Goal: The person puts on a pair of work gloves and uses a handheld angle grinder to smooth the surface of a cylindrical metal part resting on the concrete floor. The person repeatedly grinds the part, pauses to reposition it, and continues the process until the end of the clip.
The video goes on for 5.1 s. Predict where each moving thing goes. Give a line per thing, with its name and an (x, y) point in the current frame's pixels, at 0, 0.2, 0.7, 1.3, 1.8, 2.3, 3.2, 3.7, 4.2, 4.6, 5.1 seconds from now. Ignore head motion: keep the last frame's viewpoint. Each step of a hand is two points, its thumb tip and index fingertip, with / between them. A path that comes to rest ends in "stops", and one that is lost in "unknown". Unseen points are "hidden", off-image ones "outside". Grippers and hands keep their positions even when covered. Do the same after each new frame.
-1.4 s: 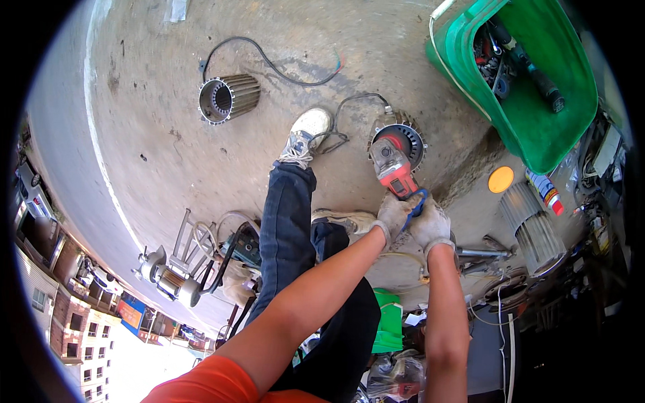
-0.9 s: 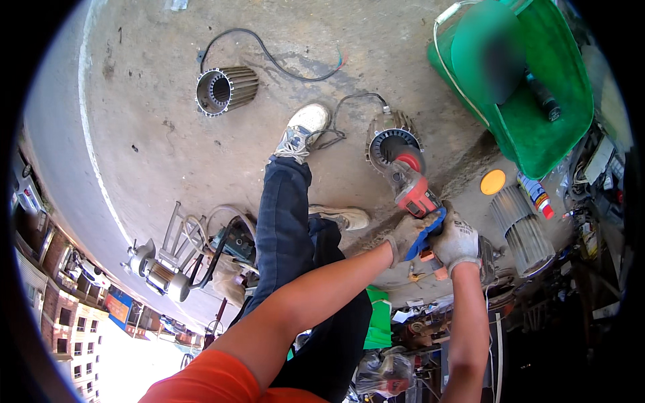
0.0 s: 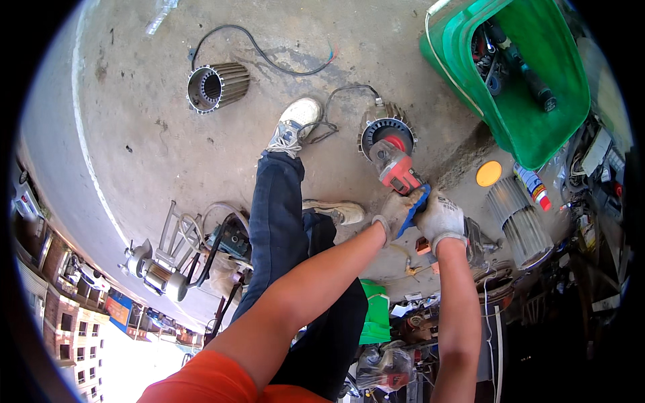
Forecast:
red cordless angle grinder: (402, 178) (420, 209) (408, 244) (387, 254) (374, 234) (379, 178) (363, 240) (377, 261) (386, 257) (394, 255) (383, 242)
finned metal motor housing with black cord: (386, 132) (386, 132) (386, 132) (384, 141) (398, 147) (398, 147) (398, 147) (389, 140) (386, 138) (393, 147) (399, 153)
left hand: (424, 191)/(427, 191) (439, 236)/(434, 220) (356, 189)/(349, 188) (361, 138)/(364, 123) (352, 142)/(353, 128) (391, 203)/(382, 191) (360, 260)/(355, 229) (381, 143)/(377, 135) (376, 135)/(372, 126) (375, 143)/(375, 136) (372, 245)/(357, 222)
right hand: (418, 218)/(431, 192) (419, 245)/(439, 219) (380, 258)/(393, 248) (360, 264)/(374, 256) (356, 251)/(370, 238) (359, 208)/(374, 199) (337, 259)/(354, 245) (356, 265)/(365, 258) (365, 265)/(374, 257) (376, 260)/(379, 253) (353, 247)/(370, 238)

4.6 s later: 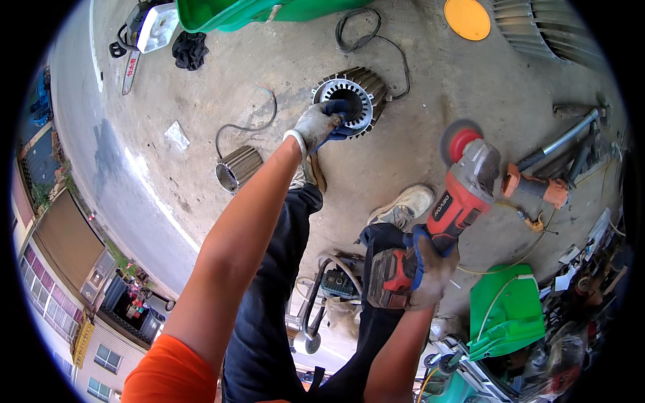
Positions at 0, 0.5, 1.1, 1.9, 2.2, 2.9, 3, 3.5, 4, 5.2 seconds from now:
red cordless angle grinder: (453, 215) (424, 206) (407, 208) (465, 226) (461, 230) (453, 234) (451, 233) (448, 227) (404, 226) (446, 314)
finned metal motor housing with black cord: (349, 102) (343, 102) (343, 102) (364, 120) (378, 125) (360, 115) (361, 118) (348, 114) stops
left hand: (342, 114)/(346, 108) (391, 216)/(377, 199) (384, 220)/(376, 201) (337, 104)/(344, 101) (345, 89)/(357, 98) (321, 84)/(335, 92) (322, 88)/(334, 95) (292, 101)/(304, 108) (413, 235)/(397, 220) (435, 334)/(437, 314)
right hand: (423, 234)/(433, 222) (393, 232)/(414, 211) (380, 232)/(381, 214) (434, 246)/(444, 235) (422, 253)/(447, 238) (407, 258)/(429, 243) (410, 254)/(429, 241) (414, 247)/(428, 234) (369, 257)/(397, 235) (416, 348)/(432, 327)

